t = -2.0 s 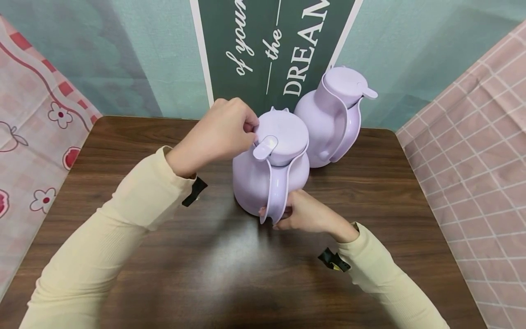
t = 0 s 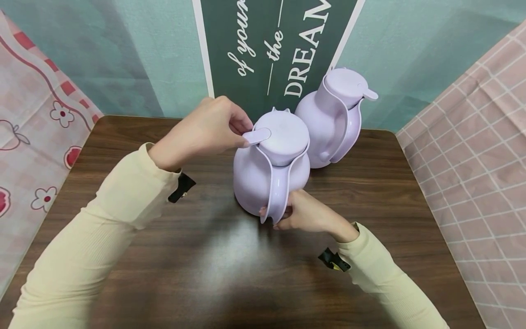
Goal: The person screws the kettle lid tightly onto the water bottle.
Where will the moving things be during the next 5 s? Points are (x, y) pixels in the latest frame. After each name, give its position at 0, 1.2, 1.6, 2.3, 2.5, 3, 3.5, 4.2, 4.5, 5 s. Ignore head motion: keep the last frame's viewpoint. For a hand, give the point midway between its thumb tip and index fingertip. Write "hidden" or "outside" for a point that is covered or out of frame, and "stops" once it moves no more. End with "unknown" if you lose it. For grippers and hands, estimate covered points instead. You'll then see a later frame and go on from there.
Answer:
left hand: (251, 137) (249, 130) (259, 130) (264, 124) (270, 121) (263, 123) (258, 131) (261, 131) (263, 128) (267, 122)

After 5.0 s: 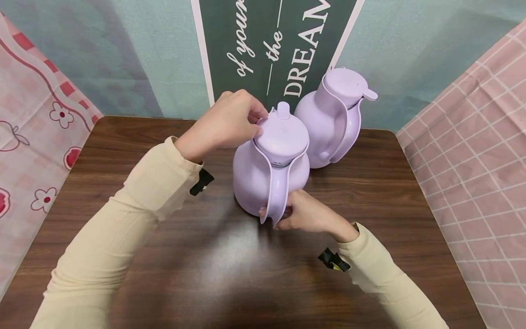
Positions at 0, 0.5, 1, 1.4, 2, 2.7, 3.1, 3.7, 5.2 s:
left hand: (266, 124) (253, 137) (251, 130) (256, 126) (254, 132) (254, 127) (269, 122) (267, 130) (265, 128)

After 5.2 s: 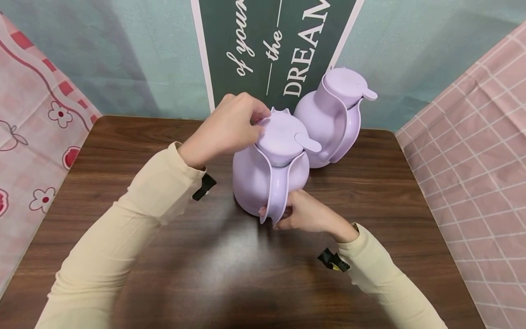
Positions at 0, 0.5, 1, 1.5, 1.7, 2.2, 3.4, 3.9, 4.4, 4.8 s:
left hand: (265, 128) (271, 124) (258, 134) (257, 129) (264, 129) (265, 128) (269, 136) stops

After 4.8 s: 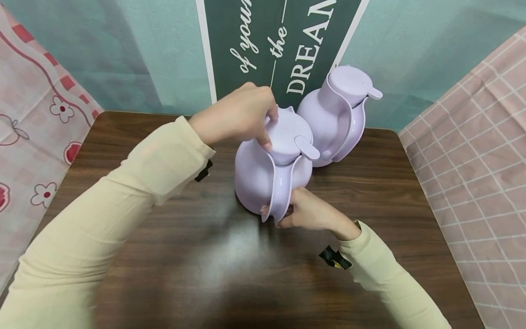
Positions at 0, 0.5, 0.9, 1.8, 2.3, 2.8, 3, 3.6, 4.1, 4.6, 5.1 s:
lavender thermos kettle: (273, 172) (274, 172) (273, 172) (281, 174) (281, 174) (281, 173) (281, 173) (281, 174) (282, 178) stops
lavender kettle lid with thumb lever: (287, 133) (288, 133) (287, 132) (293, 135) (294, 135) (293, 134) (293, 134) (293, 134) (295, 138) (296, 141) (295, 135)
left hand: (275, 138) (273, 139) (276, 142) (283, 148) (282, 149) (280, 150) (280, 149) (281, 149) (280, 153) (272, 156) (255, 164)
right hand: (275, 221) (276, 221) (275, 221) (286, 223) (286, 223) (285, 222) (285, 223) (285, 223) (287, 226) stops

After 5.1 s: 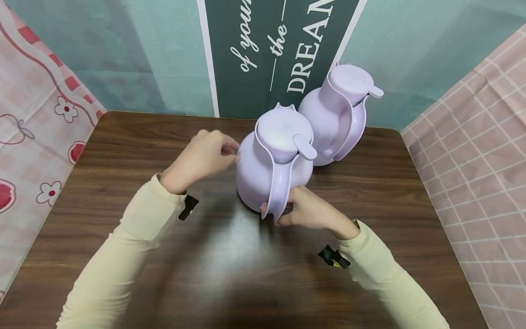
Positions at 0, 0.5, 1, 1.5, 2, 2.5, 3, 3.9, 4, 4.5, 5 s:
left hand: (243, 154) (242, 184) (248, 200) (254, 193) stops

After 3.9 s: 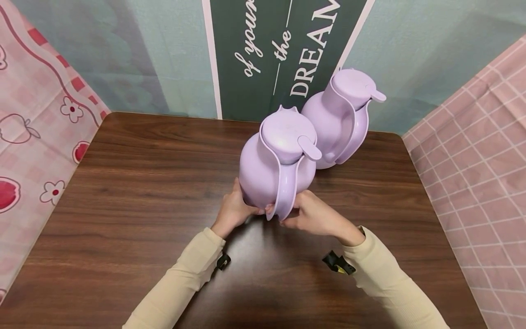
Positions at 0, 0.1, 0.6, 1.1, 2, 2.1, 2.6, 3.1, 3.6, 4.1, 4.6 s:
lavender thermos kettle: (278, 171) (278, 171) (278, 171) (278, 171) (279, 167) (279, 167) (278, 164) (277, 159) (276, 151) (278, 145) (277, 144)
lavender kettle lid with thumb lever: (289, 132) (290, 132) (290, 131) (290, 132) (291, 128) (291, 129) (290, 126) (287, 120) (286, 111) (287, 105) (286, 104)
left hand: (254, 194) (255, 194) (254, 194) (255, 194) (258, 193) (259, 193) (258, 191) (256, 187) (257, 186) (259, 182) (259, 178)
right hand: (280, 219) (280, 220) (281, 220) (281, 219) (281, 216) (281, 215) (282, 212) (280, 206) (277, 195) (280, 189) (279, 187)

